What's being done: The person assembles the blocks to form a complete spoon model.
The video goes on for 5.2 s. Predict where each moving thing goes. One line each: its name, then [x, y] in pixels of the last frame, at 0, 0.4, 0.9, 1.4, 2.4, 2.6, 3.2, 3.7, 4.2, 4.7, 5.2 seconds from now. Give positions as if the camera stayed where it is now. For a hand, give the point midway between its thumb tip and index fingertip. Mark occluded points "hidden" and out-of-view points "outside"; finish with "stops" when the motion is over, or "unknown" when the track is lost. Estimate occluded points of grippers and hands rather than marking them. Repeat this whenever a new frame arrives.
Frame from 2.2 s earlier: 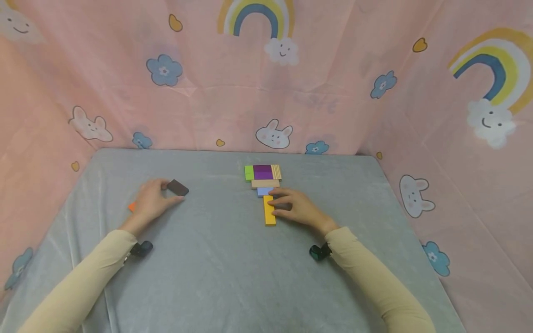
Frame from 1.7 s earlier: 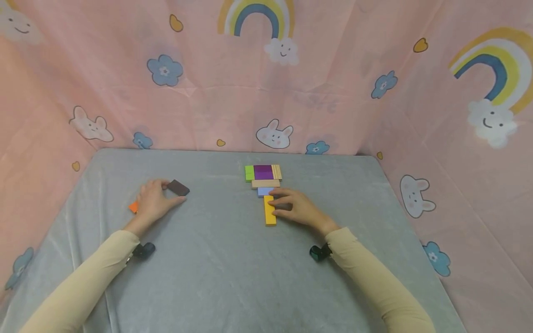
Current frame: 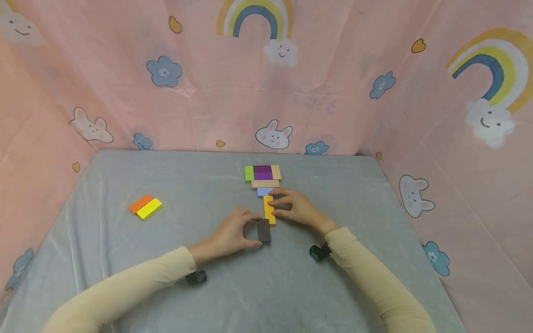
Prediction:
bright yellow block: [149, 209] [149, 209] [149, 209] [149, 209] [149, 209] [149, 209] [149, 209] [149, 209] [151, 209] [166, 204] [229, 218]
left hand: [270, 230] [275, 237] [277, 237] [277, 236] [268, 222] [245, 207] [171, 201] [162, 208] [162, 209] [176, 205] [235, 220]

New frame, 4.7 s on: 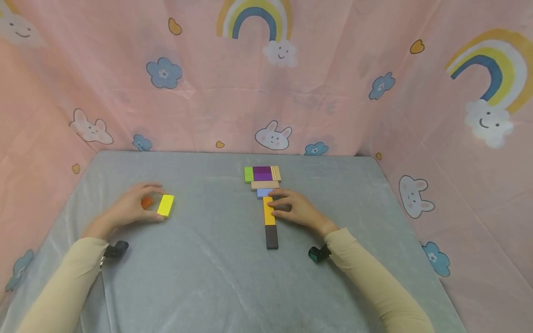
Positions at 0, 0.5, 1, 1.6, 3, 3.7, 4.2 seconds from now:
bright yellow block: [166, 205] [228, 219] [272, 253] [273, 261] stops
left hand: [175, 206] [235, 221] [278, 255] [280, 264] [279, 264] [252, 228] [163, 187]

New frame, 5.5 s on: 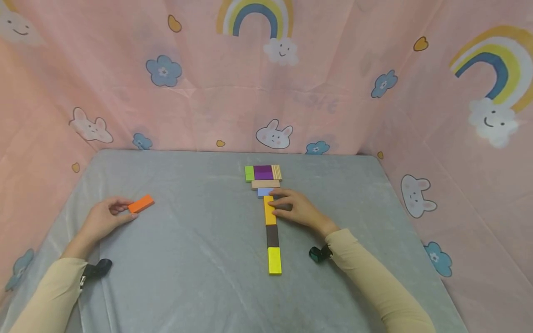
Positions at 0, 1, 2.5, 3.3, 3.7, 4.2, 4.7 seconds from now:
orange block: [142, 203] [141, 203] [185, 175] [223, 161] [243, 157] [257, 157] [261, 159]
left hand: [145, 208] [146, 208] [188, 179] [226, 164] [245, 159] [260, 158] [264, 160]

